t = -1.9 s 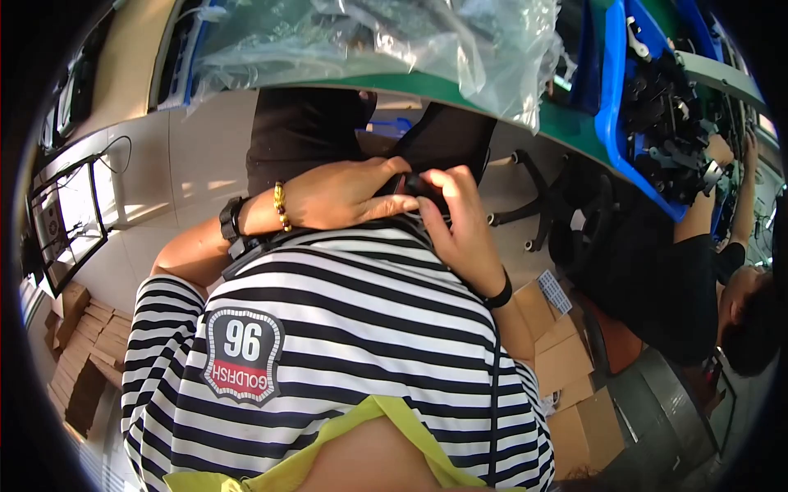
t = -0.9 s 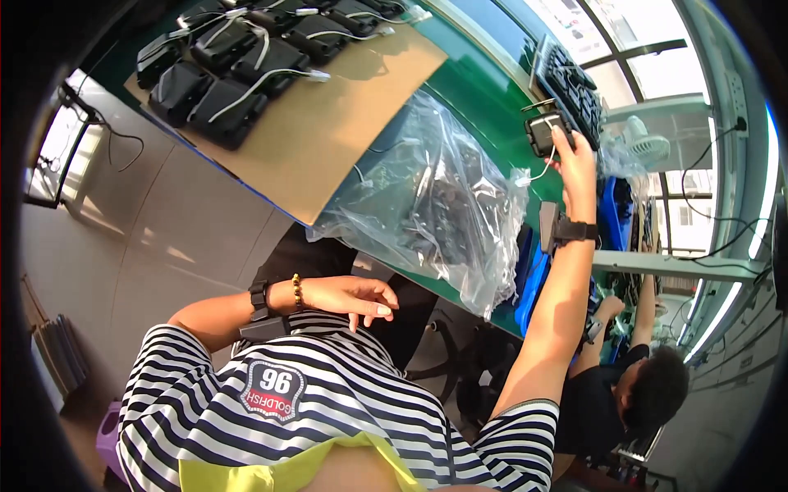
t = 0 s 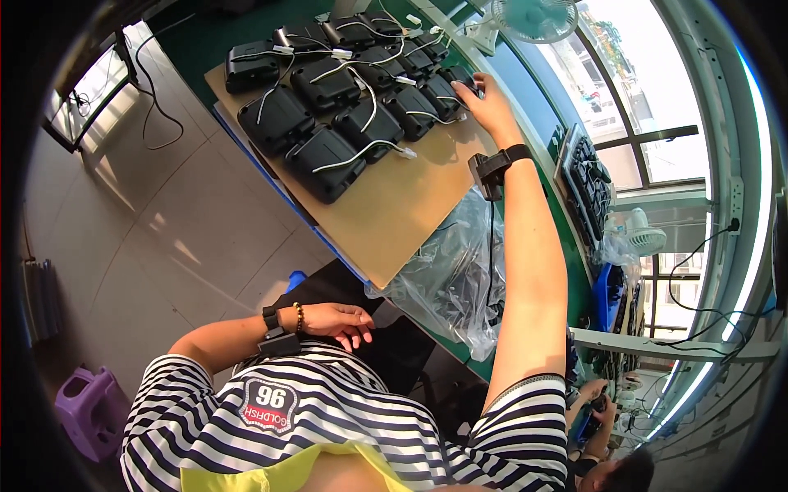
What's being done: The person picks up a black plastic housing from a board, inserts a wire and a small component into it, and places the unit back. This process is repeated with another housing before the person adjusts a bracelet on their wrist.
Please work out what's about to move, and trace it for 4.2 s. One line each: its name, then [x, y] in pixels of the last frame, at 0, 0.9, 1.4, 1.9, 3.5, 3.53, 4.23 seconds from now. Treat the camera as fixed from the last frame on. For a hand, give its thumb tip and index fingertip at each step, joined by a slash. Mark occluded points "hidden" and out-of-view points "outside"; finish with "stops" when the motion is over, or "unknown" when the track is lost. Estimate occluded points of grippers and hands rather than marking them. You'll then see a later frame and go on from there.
black plastic housing with white wire: [461, 81] [554, 180] [387, 361] hidden [409, 352] stops
black metal bracket: hidden hidden hidden hidden [420, 381] [417, 381] [404, 379]
left hand: [365, 319]/[371, 329] [357, 326]/[365, 334] [388, 393]/[402, 376] [385, 393]/[390, 376] [413, 364]/[417, 345] stops
right hand: [455, 84]/[477, 76] [540, 200]/[563, 164] [404, 378]/[408, 363] [394, 381]/[401, 373] [434, 390]/[423, 378] [430, 389]/[421, 377] [403, 389]/[406, 384]

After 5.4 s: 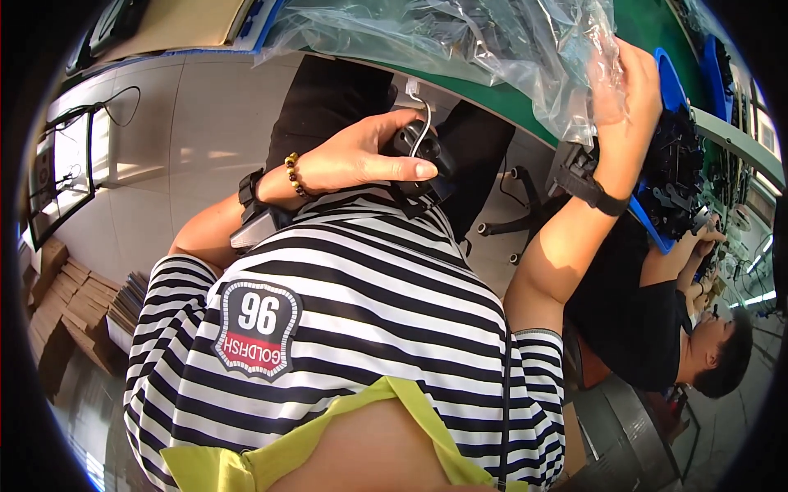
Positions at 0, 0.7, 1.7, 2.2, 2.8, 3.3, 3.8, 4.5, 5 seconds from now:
black plastic housing with white wire: [425, 150] [438, 160] [407, 146] [414, 159] [415, 161] [410, 158] [415, 156] [422, 166] [427, 164]
black metal bracket: [414, 200] [428, 217] hidden hidden hidden hidden hidden hidden hidden
left hand: [431, 171]/[432, 145] [452, 193]/[455, 167] [419, 190]/[421, 145] [423, 200]/[427, 157] [423, 206]/[427, 161] [427, 201]/[432, 156] [425, 198]/[428, 154] [440, 208]/[440, 159] [449, 207]/[448, 161]
right hand: [598, 55]/[609, 41] [457, 175]/[463, 164] [435, 177]/[448, 166] [425, 176]/[443, 168] [434, 193]/[451, 187] [426, 158]/[448, 154] [433, 190]/[450, 185] [447, 178]/[451, 160] [457, 181]/[463, 169]

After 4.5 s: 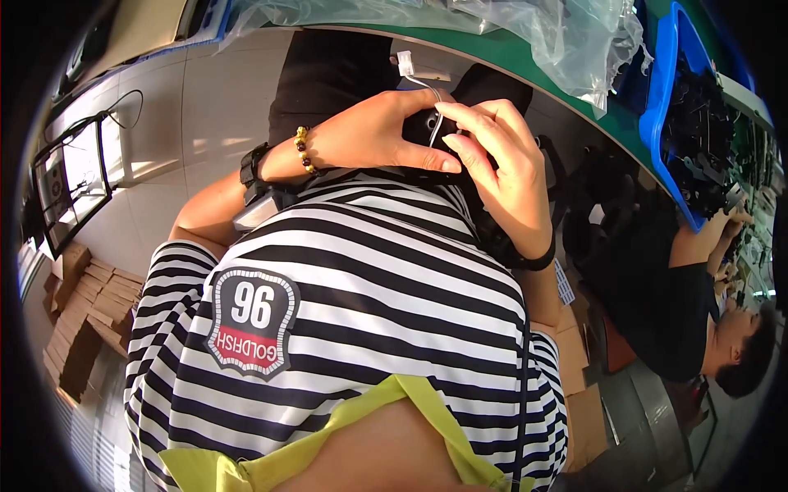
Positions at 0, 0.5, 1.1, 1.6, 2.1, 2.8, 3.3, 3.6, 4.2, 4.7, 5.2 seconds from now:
left hand: [449, 171]/[448, 121] [458, 169]/[456, 121] [457, 163]/[467, 111] [451, 174]/[465, 117] [457, 179]/[466, 120] [455, 179]/[463, 117] [462, 176]/[468, 117] [454, 161]/[456, 103] [451, 168]/[459, 106] [451, 180]/[467, 111] [452, 175]/[459, 111]
right hand: [454, 138]/[456, 117] [466, 140]/[471, 127] [469, 142]/[479, 123] [465, 149]/[477, 141] [462, 135]/[479, 136] [460, 143]/[475, 135] [459, 121]/[477, 122] [462, 136]/[475, 122] [460, 139]/[470, 123] [465, 137]/[479, 129] [460, 143]/[475, 130]

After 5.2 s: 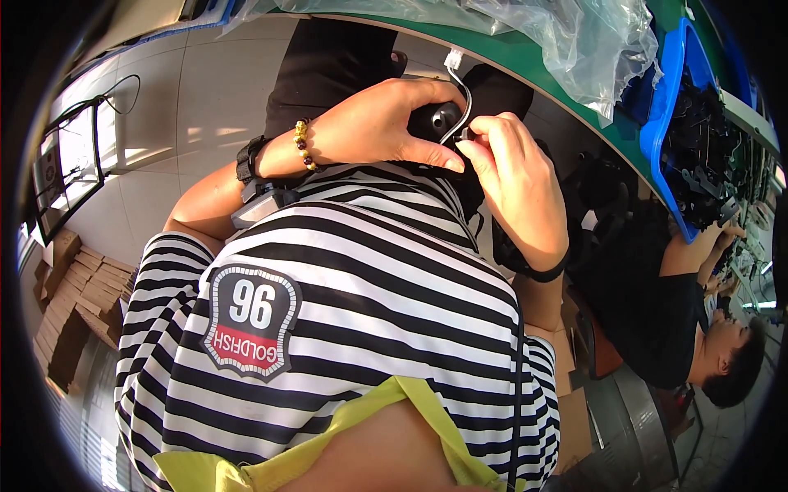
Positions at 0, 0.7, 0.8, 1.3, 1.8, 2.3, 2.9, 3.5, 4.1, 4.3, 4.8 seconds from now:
black plastic housing with white wire: [435, 122] [434, 117] [434, 118] [432, 115] [434, 118] [429, 117] [429, 123] [413, 130] [404, 129] [395, 135] [390, 132]
left hand: [453, 175]/[462, 112] [455, 164]/[461, 104] [452, 168]/[464, 105] [454, 165]/[459, 107] [451, 169]/[462, 108] [454, 170]/[456, 112] [452, 171]/[454, 116] [420, 165]/[434, 129] [422, 169]/[429, 126] [415, 170]/[421, 127] [409, 170]/[412, 124]
right hand: [462, 144]/[478, 132] [463, 133]/[476, 120] [462, 132]/[474, 117] [461, 135]/[475, 119] [462, 141]/[478, 122] [451, 135]/[472, 123] [463, 143]/[471, 126] [427, 147]/[448, 143] [433, 161]/[446, 145] [422, 156]/[437, 144] [416, 155]/[432, 142]

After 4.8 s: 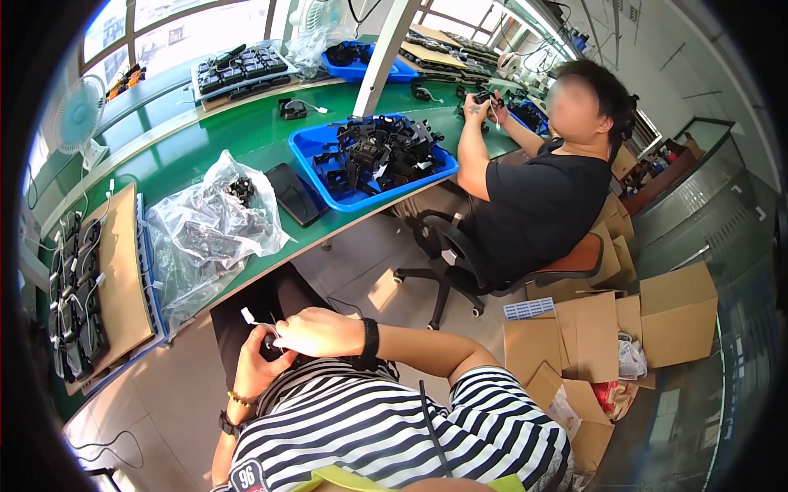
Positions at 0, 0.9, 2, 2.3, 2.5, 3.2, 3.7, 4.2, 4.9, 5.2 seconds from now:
black plastic housing with white wire: [272, 347] [264, 335] [281, 313] [287, 314] [282, 318] [268, 323] [289, 318] [284, 315] [276, 323] [276, 320]
left hand: [296, 354]/[278, 336] [286, 343]/[273, 328] [299, 324]/[287, 310] [306, 324]/[293, 311] [305, 327]/[292, 313] [291, 325]/[273, 317] [310, 322]/[295, 320] [307, 316]/[293, 318] [300, 327]/[280, 314] [298, 324]/[281, 310]
right hand: [289, 344]/[289, 332] [273, 333]/[278, 322] [295, 316]/[300, 307] [296, 313]/[303, 305] [295, 316]/[302, 306] [279, 320]/[273, 310] [299, 313]/[295, 304] [295, 309]/[292, 303] [287, 318]/[288, 308] [287, 313]/[284, 305]

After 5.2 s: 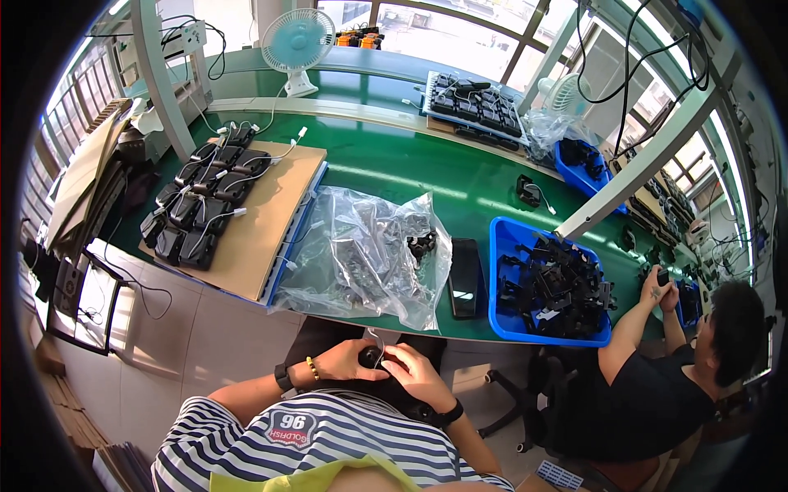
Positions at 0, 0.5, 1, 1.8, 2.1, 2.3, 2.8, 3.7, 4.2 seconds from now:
black plastic housing with white wire: [371, 357] [373, 359] [370, 357] [374, 359] [371, 361] [372, 365] [374, 366] [371, 370] [372, 374]
left hand: [385, 377]/[381, 351] [388, 378]/[382, 356] [384, 376]/[380, 355] [389, 377]/[387, 351] [386, 381]/[382, 354] [387, 386]/[384, 356] [386, 388]/[390, 359] [383, 391]/[384, 367] [382, 395]/[382, 372]

